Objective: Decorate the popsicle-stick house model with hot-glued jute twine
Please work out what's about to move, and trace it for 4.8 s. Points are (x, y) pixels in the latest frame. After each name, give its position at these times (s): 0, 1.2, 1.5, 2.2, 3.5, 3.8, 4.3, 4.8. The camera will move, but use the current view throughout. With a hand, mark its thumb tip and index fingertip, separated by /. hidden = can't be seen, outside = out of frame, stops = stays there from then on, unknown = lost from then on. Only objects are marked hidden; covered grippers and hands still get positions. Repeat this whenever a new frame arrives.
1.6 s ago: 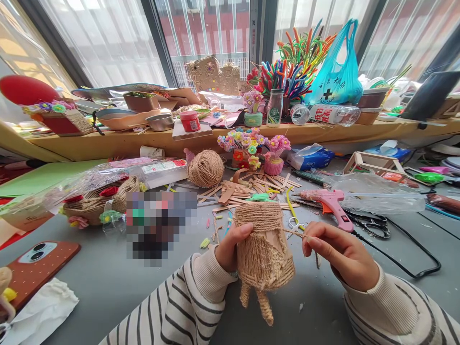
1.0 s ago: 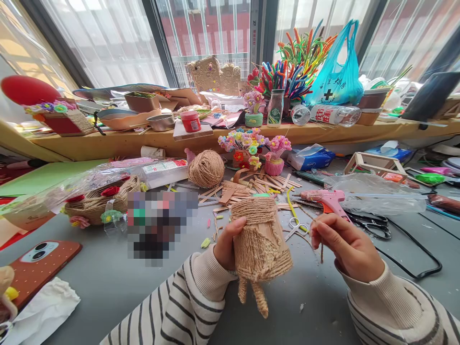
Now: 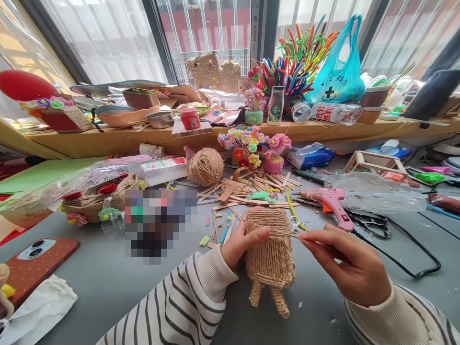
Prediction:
twine-wrapped house model: (270, 249) (266, 252) (267, 254) (269, 261) (270, 262) (270, 262) (261, 237) (256, 230)
strand of jute twine: (299, 237) (290, 243) (293, 244) (294, 246) (295, 247) (294, 247) (315, 232) (314, 206)
left hand: (269, 229)/(264, 211) (271, 235)/(263, 211) (269, 236)/(268, 214) (262, 243)/(269, 210) (262, 247)/(269, 210) (262, 247)/(269, 210) (253, 218)/(269, 212) (243, 210)/(263, 209)
right hand: (309, 245)/(300, 239) (302, 248)/(290, 244) (302, 247)/(297, 248) (302, 248)/(299, 250) (301, 248)/(301, 254) (301, 248)/(301, 252) (322, 232)/(319, 236) (321, 210)/(321, 213)

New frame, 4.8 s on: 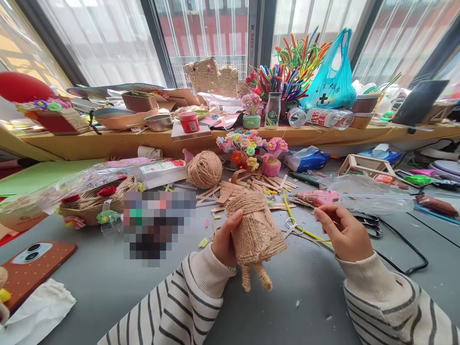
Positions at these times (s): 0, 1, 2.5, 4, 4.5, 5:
twine-wrapped house model: (254, 230) (266, 247) (252, 228) (258, 235) (261, 237) (262, 238)
pink hot glue gun: (324, 197) (324, 197) (324, 197) (345, 185) (329, 204) (320, 209)
strand of jute twine: (309, 207) (299, 232) (302, 238) stops
left hand: (242, 211)/(261, 210) (265, 228)/(271, 216) (239, 208)/(253, 205) (254, 214)/(262, 209) (259, 217)/(264, 210) (262, 220)/(265, 207)
right hand: (315, 210)/(316, 213) (308, 233)/(303, 233) (334, 207)/(338, 204) (343, 212)/(349, 195) (318, 218)/(337, 211) (312, 224)/(331, 214)

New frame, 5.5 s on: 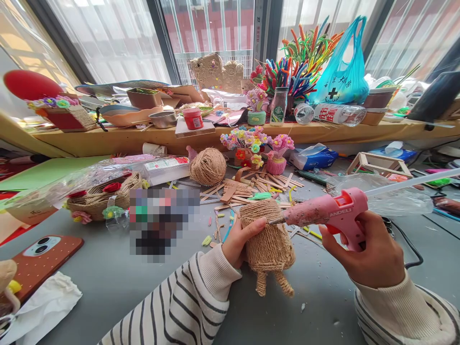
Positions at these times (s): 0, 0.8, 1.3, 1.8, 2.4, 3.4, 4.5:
pink hot glue gun: (338, 212) (340, 212) (342, 212) (344, 212) stops
left hand: (268, 219)/(270, 205) (267, 218)/(269, 202) (268, 218)/(270, 202) (267, 217)/(270, 205) (266, 216)/(270, 204) (264, 215)/(270, 207) (261, 213)/(268, 204)
right hand: (322, 226)/(343, 215) (325, 224)/(344, 217) (325, 224)/(345, 220) (326, 225)/(348, 221) (327, 225)/(351, 221) (329, 224)/(350, 224) (332, 222)/(350, 220)

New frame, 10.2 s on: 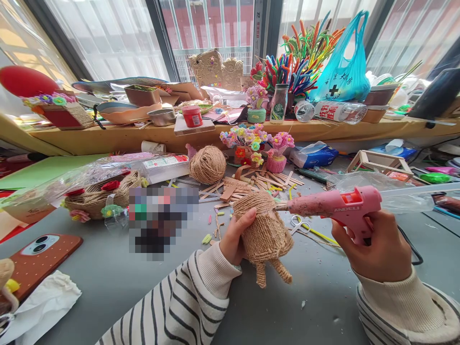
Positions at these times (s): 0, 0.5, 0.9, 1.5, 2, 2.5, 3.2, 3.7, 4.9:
twine-wrapped house model: (262, 229) (262, 228) (261, 228) (261, 228) (250, 217) (252, 221) (254, 225) (257, 225) (274, 245)
pink hot glue gun: (349, 206) (348, 210) (348, 210) (348, 210) (345, 193) (337, 197) (329, 200) stops
strand of jute twine: (313, 238) (313, 238) (313, 238) (313, 238) (313, 238) (313, 238) (313, 238) (326, 250) (320, 229)
left hand: (257, 209)/(263, 207) (258, 209)/(262, 203) (258, 208)/(261, 201) (258, 208)/(263, 203) (234, 196)/(253, 194) (237, 201)/(257, 199) (240, 204)/(259, 202) (243, 204)/(260, 202) (274, 225)/(280, 215)
right hand: (336, 221)/(350, 214) (334, 222)/(352, 225) (336, 223)/(353, 227) (337, 222)/(352, 226) (327, 207)/(351, 197) unknown

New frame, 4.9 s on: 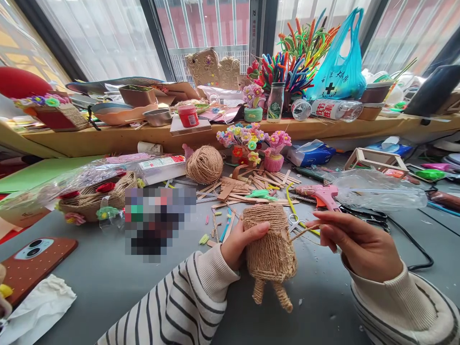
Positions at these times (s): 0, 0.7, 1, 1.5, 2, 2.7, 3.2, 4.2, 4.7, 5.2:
twine-wrapped house model: (270, 244) (269, 245) (270, 244) (270, 247) (269, 246) (271, 250) (271, 249) (272, 251) stops
strand of jute twine: hidden hidden (295, 232) (296, 233) (296, 230) (297, 232) (292, 236) (288, 238) (287, 241) (287, 242)
left hand: (269, 224)/(276, 214) (269, 223)/(272, 211) (270, 223)/(273, 211) (270, 224)/(273, 210) (269, 222)/(274, 211) (269, 225)/(264, 212) stops
right hand: (323, 225)/(316, 217) (315, 233)/(313, 218) (310, 240)/(307, 232) (307, 235)/(303, 233) (308, 234)/(303, 229) (310, 235)/(304, 233) (304, 239)/(299, 238) (302, 244)/(293, 238) (303, 245)/(294, 241) (301, 243)/(297, 240)

